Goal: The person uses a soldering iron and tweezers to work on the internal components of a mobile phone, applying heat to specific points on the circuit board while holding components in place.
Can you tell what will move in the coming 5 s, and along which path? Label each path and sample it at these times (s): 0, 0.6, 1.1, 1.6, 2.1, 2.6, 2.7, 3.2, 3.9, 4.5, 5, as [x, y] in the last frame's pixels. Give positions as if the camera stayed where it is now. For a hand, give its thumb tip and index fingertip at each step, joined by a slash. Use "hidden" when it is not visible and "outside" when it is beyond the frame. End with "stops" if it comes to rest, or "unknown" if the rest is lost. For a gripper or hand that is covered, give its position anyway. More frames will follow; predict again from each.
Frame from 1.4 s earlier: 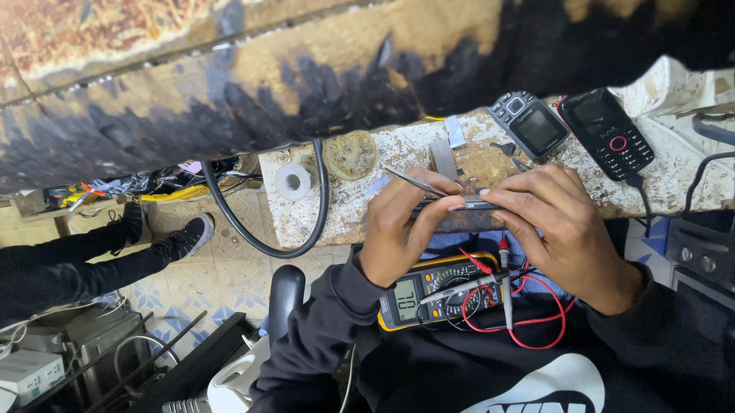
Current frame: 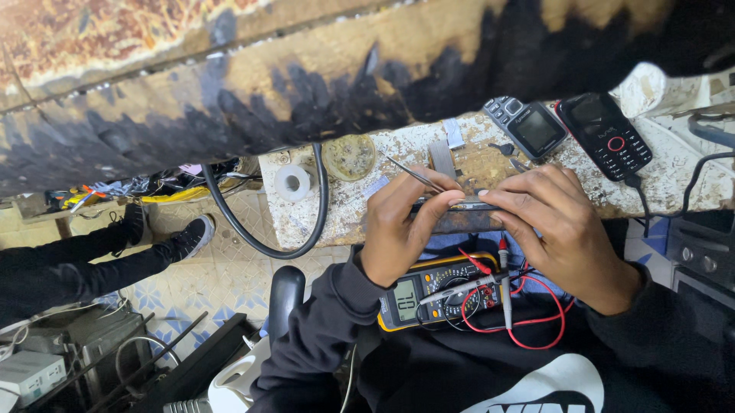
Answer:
thin dark smartphone: [480, 205] [477, 206] [477, 206] [478, 206] [477, 206] [484, 207] [487, 207] [495, 203] stops
metal tweezers: [420, 179] [419, 178] [418, 178] [420, 184] [419, 187] [409, 192] stops
left hand: [455, 194]/[453, 193] [458, 195]/[454, 192] [455, 195]/[452, 191] [456, 199]/[452, 197] [457, 201]/[453, 198] [446, 200]/[452, 197] [444, 198]/[451, 197] [441, 199]/[451, 193] [439, 199]/[448, 195] [435, 204]/[447, 198] [433, 204]/[442, 197]
right hand: [493, 210]/[483, 197] [493, 211]/[482, 196] [494, 211]/[482, 195] [493, 211]/[483, 197] [493, 211]/[482, 196] [489, 223]/[490, 192] [496, 220]/[498, 186] [546, 186]/[548, 169] [554, 203]/[550, 183] [562, 213]/[528, 190] [550, 210]/[528, 185]

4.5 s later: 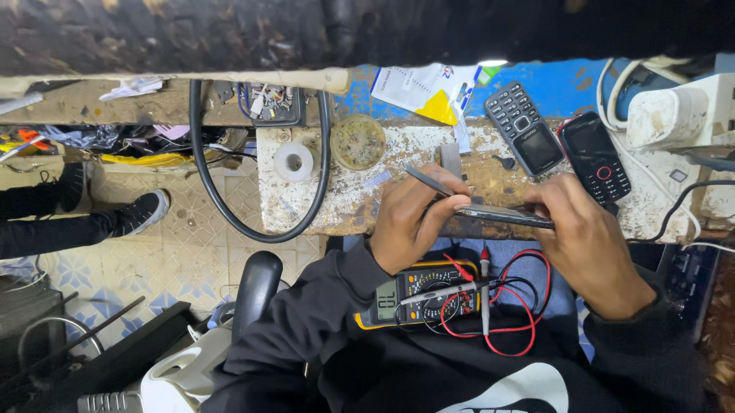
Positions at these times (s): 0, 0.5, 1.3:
right hand: [554, 229]/[527, 203] [542, 225]/[526, 199] [547, 208]/[542, 192]

